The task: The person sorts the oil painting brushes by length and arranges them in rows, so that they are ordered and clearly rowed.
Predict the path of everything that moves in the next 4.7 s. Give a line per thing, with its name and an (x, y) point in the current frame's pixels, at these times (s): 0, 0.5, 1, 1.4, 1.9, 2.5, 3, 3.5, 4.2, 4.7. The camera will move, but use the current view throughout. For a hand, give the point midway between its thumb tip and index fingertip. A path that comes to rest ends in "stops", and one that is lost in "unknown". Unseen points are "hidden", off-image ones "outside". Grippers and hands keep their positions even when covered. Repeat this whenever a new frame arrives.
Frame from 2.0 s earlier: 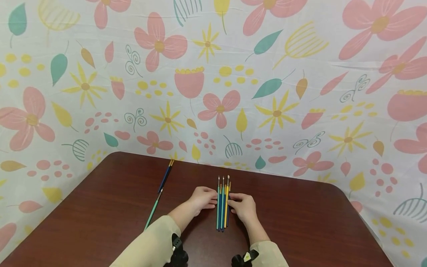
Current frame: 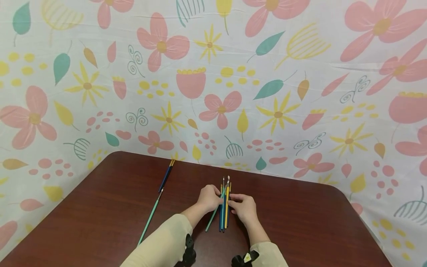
long green paintbrush: (217, 207) (211, 203) (203, 198) (196, 195) (193, 194) (184, 191) (178, 186) (168, 185) (152, 189) (149, 198)
left hand: (228, 198) (222, 193) (213, 187) (205, 184) (202, 184) (193, 180) (186, 176) (176, 174) (161, 179) (160, 188)

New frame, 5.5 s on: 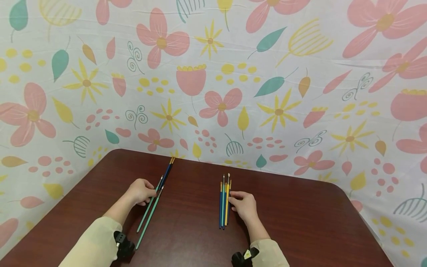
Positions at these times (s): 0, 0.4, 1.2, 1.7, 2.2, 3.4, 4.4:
left hand: (162, 191) (164, 184) (179, 179) (192, 183) (202, 186) (205, 188) (227, 193)

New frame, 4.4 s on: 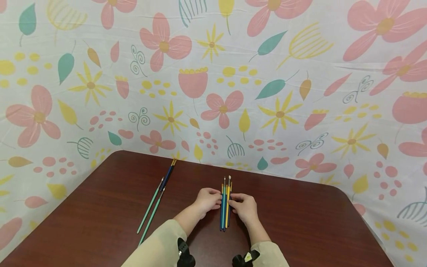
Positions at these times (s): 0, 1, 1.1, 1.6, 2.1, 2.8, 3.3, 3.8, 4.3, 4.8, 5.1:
short dark blue paintbrush: (222, 208) (220, 208) (220, 207) (195, 190) (175, 176) (159, 171) (161, 169) (167, 170) (165, 172) stops
left hand: (228, 194) (231, 199) (229, 197) (206, 181) (184, 171) (168, 165) (169, 164) (174, 166) (173, 168) stops

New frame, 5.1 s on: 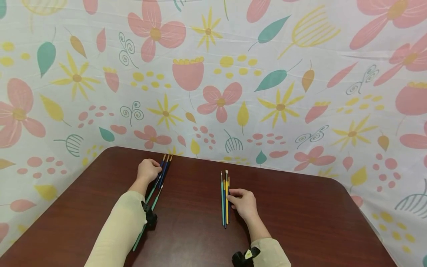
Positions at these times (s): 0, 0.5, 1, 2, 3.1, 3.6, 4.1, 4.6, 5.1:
left hand: (167, 167) (169, 165) (170, 164) (168, 165) (191, 169) (213, 183) (223, 186) (228, 186) (231, 186)

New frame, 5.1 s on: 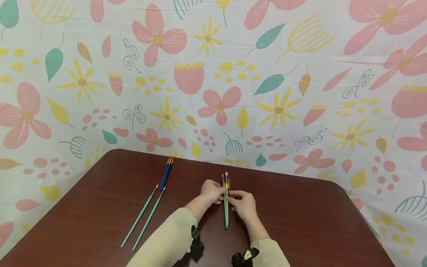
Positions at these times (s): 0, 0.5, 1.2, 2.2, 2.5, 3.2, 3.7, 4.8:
long green paintbrush: (225, 201) (224, 202) (220, 206) (208, 208) (202, 208) (186, 204) (174, 205) (144, 208)
left hand: (231, 188) (231, 190) (226, 185) (213, 184) (207, 183) (189, 178) (177, 177) (153, 180)

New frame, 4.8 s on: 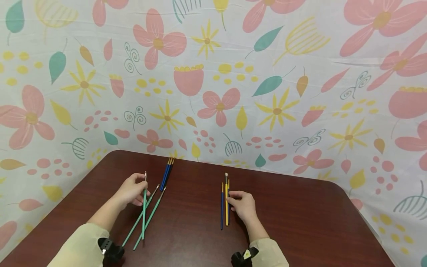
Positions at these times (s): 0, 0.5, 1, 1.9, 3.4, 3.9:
left hand: (153, 180) (153, 189) (159, 193) (164, 184) (210, 184) (220, 188)

